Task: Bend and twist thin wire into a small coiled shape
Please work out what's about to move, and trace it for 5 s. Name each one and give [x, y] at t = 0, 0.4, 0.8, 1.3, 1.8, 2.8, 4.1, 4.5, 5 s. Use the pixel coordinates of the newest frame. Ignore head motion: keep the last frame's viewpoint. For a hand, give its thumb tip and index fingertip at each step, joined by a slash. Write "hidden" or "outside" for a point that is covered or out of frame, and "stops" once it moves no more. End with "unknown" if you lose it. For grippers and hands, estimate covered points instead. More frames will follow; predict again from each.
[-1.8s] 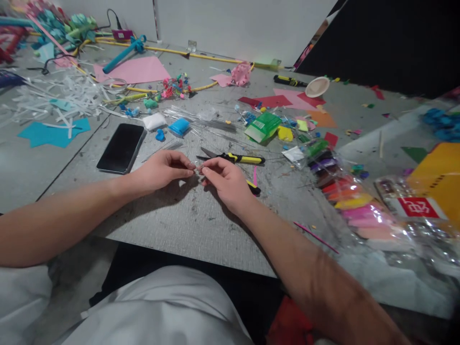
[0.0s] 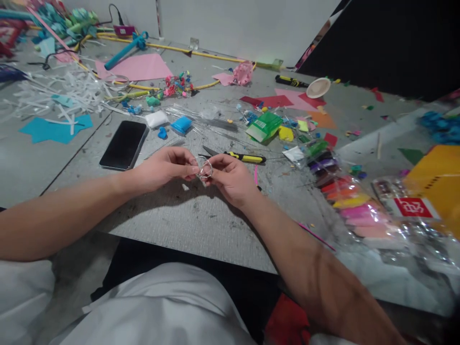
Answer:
left hand: [204, 172]/[193, 170] [205, 172]/[193, 170] [202, 175]/[195, 173] [202, 177]/[195, 173] [203, 179]/[195, 176] [204, 175]/[199, 179] [207, 176]/[197, 177] [205, 176]/[195, 178] [204, 172]/[200, 168]
right hand: [200, 165]/[208, 165] [199, 163]/[203, 165] [195, 165]/[203, 169] [193, 163]/[204, 172] [196, 168]/[206, 178] [203, 172]/[201, 178] [196, 161]/[201, 169] stops

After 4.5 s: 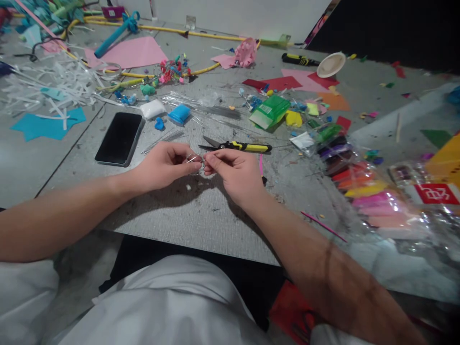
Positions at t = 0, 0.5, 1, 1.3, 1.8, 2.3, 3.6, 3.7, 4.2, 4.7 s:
left hand: [206, 168]/[195, 170] [204, 165]/[200, 160] [202, 164]/[199, 156] [205, 165]/[199, 164] [203, 170]/[199, 167] [201, 167]/[198, 165] [200, 162]/[195, 168] [201, 164]/[195, 169] [201, 167]/[193, 170] [204, 164]/[200, 165]
right hand: [195, 152]/[203, 162] [194, 155]/[202, 161] [192, 165]/[197, 164] [192, 162]/[199, 165] [193, 157]/[205, 164] [199, 155]/[212, 163] [203, 161]/[197, 163] [203, 161]/[197, 164] [195, 163]/[200, 163] [198, 172]/[196, 162]

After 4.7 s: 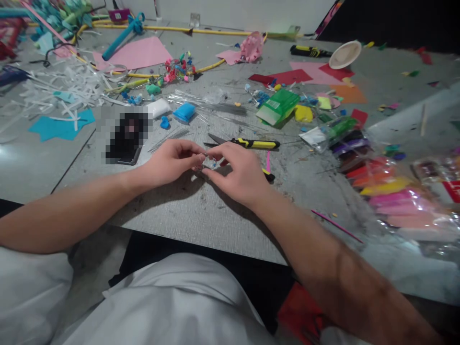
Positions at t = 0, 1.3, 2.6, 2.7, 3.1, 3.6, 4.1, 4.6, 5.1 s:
left hand: [209, 161]/[206, 162] [211, 164]/[201, 170] [205, 167]/[198, 168] [209, 163]/[198, 165] [208, 159]/[199, 149] [206, 159]/[196, 146] [208, 161]/[198, 156] [205, 159]/[194, 153] [207, 166]/[195, 163]
right hand: [203, 170]/[201, 159] [201, 169]/[199, 168] [201, 161]/[212, 165] [206, 158]/[211, 164] [208, 159]/[203, 162] [200, 160]/[212, 156] [196, 160]/[210, 154] [193, 164]/[208, 157] [196, 159]/[211, 167]

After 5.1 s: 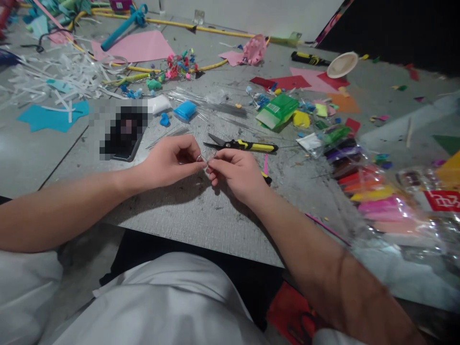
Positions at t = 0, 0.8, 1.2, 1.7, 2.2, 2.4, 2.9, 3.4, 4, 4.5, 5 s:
thin silver wire coil: [206, 166] [211, 158] [208, 169] [198, 164] [204, 161] [200, 159] [202, 162] [202, 160] [204, 162] [199, 154] [202, 151]
left hand: [207, 166]/[194, 162] [216, 159]/[200, 163] [206, 171]/[186, 173] [202, 175]/[194, 163] [208, 171]/[207, 151] [206, 173]/[207, 160] [205, 172]/[205, 166] [207, 163]/[204, 164] [209, 165]/[204, 160] [202, 162]/[201, 150] [211, 159]/[209, 148]
right hand: [195, 158]/[210, 167] [209, 152]/[207, 156] [215, 161]/[202, 159] [204, 167]/[199, 166] [202, 161]/[205, 164] [200, 159]/[204, 164] [207, 156]/[206, 163] [203, 153]/[207, 161] [197, 153]/[209, 163] [207, 158]/[209, 165] [207, 163]/[201, 162]

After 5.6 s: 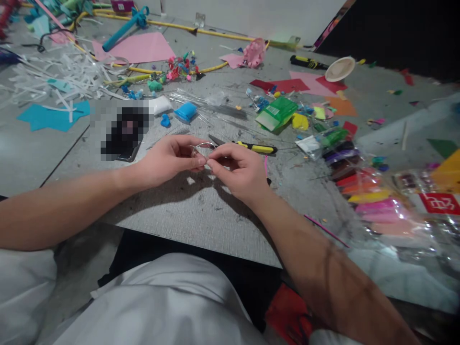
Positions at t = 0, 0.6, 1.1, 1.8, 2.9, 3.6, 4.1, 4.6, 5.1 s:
thin silver wire coil: [204, 151] [205, 158] [207, 161] [206, 161] [205, 162] [194, 143] [187, 133] stops
yellow and black pliers: [242, 146] [242, 146] [242, 146] [242, 146] [242, 146] [246, 152] [235, 146] [236, 147] [230, 148]
left hand: [210, 165]/[211, 149] [210, 166]/[212, 156] [212, 162]/[208, 150] [212, 173]/[206, 165] [210, 165]/[204, 165] [207, 144]/[197, 148] [201, 132]/[189, 135] [206, 135]/[191, 138] [200, 134]/[189, 137]
right hand: [207, 162]/[208, 165] [201, 161]/[216, 155] [219, 162]/[208, 161] [211, 163]/[207, 165] [203, 160]/[205, 163] [250, 165]/[249, 157] [238, 160]/[235, 144] [241, 159]/[235, 145] [236, 161]/[235, 153]

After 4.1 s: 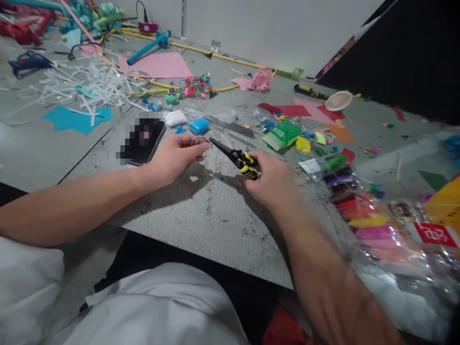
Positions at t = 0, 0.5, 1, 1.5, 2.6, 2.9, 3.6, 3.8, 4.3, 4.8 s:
thin silver wire coil: [202, 147] [203, 150] [200, 148] [204, 151] [211, 174] [213, 175] [216, 172] stops
yellow and black pliers: [244, 162] [244, 162] [238, 163] [244, 160] [258, 155] [262, 155] [268, 162] stops
left hand: [215, 147]/[204, 149] [220, 151]/[205, 151] [214, 148]/[203, 150] [218, 151]/[207, 151] [218, 175]/[212, 176] [217, 178]/[211, 177] [224, 176]/[219, 171] [226, 169]/[215, 173] [219, 175]/[211, 183] unknown
right hand: [245, 174]/[243, 159] [247, 174]/[243, 160] [243, 175]/[242, 167] [245, 172]/[244, 157] [244, 163]/[265, 148] [248, 163]/[269, 154] [213, 174]/[212, 172] [215, 172]/[219, 170] [214, 173]/[216, 176] [213, 167]/[218, 172]

